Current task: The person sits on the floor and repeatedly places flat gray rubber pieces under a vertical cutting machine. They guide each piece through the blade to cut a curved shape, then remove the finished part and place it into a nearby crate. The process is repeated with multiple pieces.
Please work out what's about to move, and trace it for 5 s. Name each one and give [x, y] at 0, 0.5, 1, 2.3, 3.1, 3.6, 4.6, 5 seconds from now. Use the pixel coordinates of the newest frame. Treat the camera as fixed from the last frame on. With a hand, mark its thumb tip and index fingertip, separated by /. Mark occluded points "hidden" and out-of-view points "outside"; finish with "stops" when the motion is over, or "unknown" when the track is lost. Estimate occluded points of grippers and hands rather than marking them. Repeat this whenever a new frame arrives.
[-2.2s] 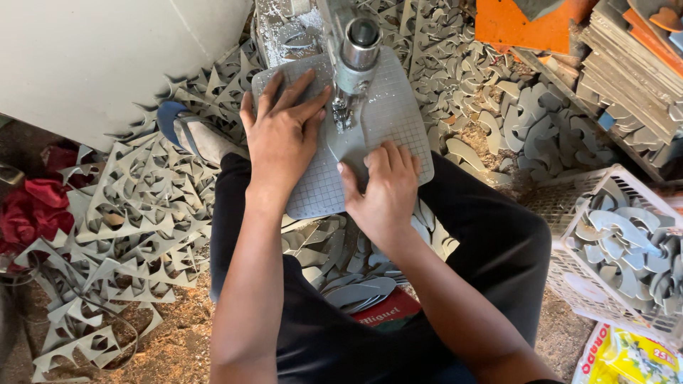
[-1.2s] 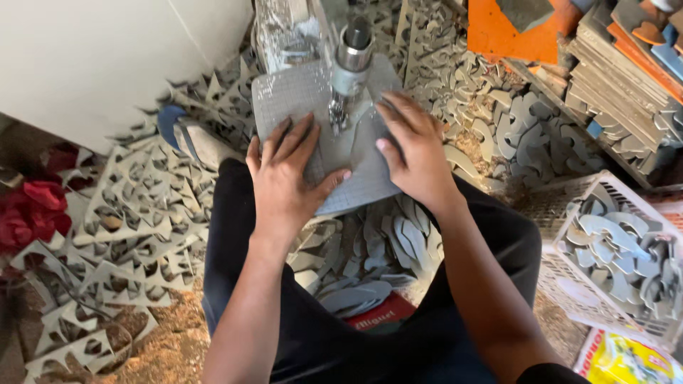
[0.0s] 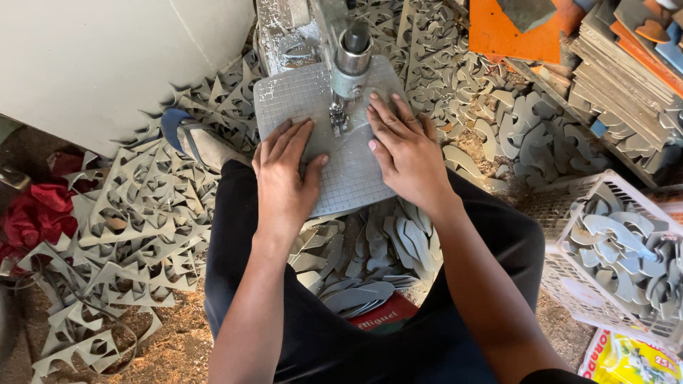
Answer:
curved gray rubber piece: [345, 128] [345, 125] [344, 122] [294, 73] [304, 175] [529, 145] hidden hidden
left hand: [322, 160]/[309, 123] [314, 149]/[303, 121] [312, 138]/[297, 120] [299, 128]/[295, 119] [347, 227]/[346, 200] [301, 149]/[299, 139] [304, 143]/[305, 135] [305, 145]/[307, 134]
right hand: [375, 142]/[371, 113] [376, 152]/[373, 121] [373, 158]/[372, 126] [425, 84]/[469, 27] [358, 225]/[353, 182] [503, 174]/[521, 152] [352, 249]/[354, 241] [355, 258]/[362, 254]

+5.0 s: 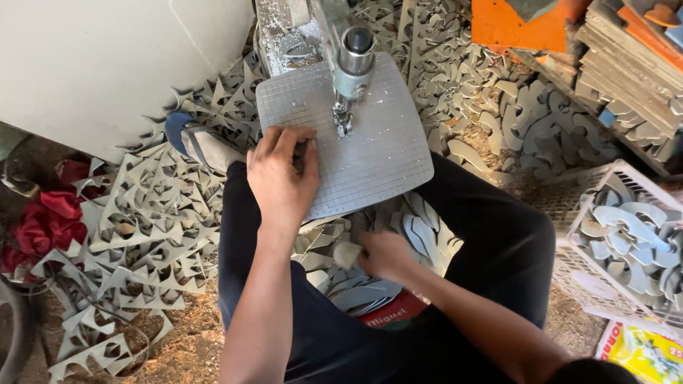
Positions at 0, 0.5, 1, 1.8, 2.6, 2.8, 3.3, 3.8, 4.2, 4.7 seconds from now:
curved gray rubber piece: [350, 254] [378, 182] [364, 170] [355, 163] [358, 158] [357, 157] [357, 155] stops
left hand: [310, 145]/[311, 134] [343, 187]/[342, 168] [344, 198]/[344, 177] [345, 186]/[329, 147] [346, 177]/[330, 141] [345, 176]/[330, 141] [344, 171]/[329, 137] [343, 168]/[328, 134] [341, 166]/[327, 133] [340, 163]/[325, 130]
right hand: [362, 256]/[369, 252] [436, 180]/[432, 182] [390, 190]/[390, 169] [388, 192]/[387, 168] [389, 183]/[387, 161] [389, 181]/[388, 160] [385, 180]/[388, 164] [383, 177]/[388, 163] stops

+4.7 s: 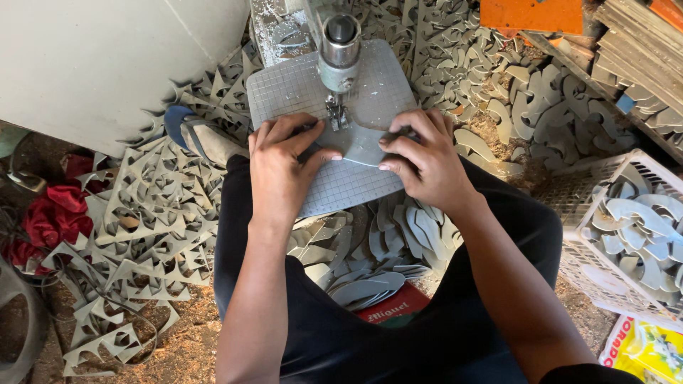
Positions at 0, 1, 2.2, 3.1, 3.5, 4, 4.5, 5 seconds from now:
left hand: [336, 158]/[321, 124] [329, 151]/[321, 113] [342, 154]/[311, 115] [341, 151]/[312, 102] [337, 148]/[315, 97] [338, 144]/[298, 86] [335, 140]/[304, 94] [330, 137]/[305, 94]
right hand: [380, 166]/[387, 152] [369, 166]/[379, 152] [361, 161]/[373, 150] [350, 159]/[368, 134] [342, 157]/[369, 138] [368, 186]/[380, 139] [369, 186]/[377, 141] [361, 191]/[365, 103]

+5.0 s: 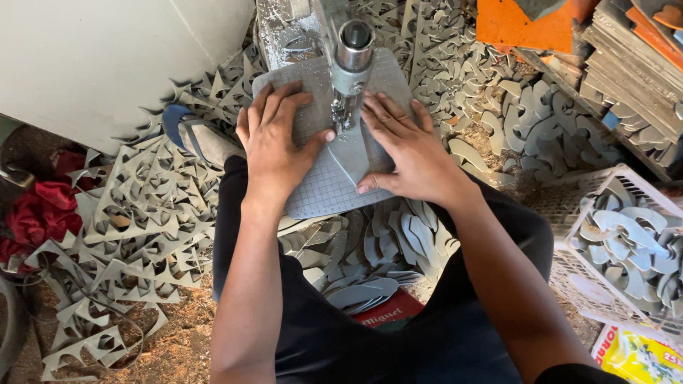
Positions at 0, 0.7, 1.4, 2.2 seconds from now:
left hand: [331, 141]/[308, 98] [327, 132]/[312, 110] [319, 144]/[312, 121] [325, 149]/[314, 123]
right hand: [359, 195]/[366, 109] [349, 190]/[367, 105] [331, 185]/[371, 109] [308, 172]/[370, 114]

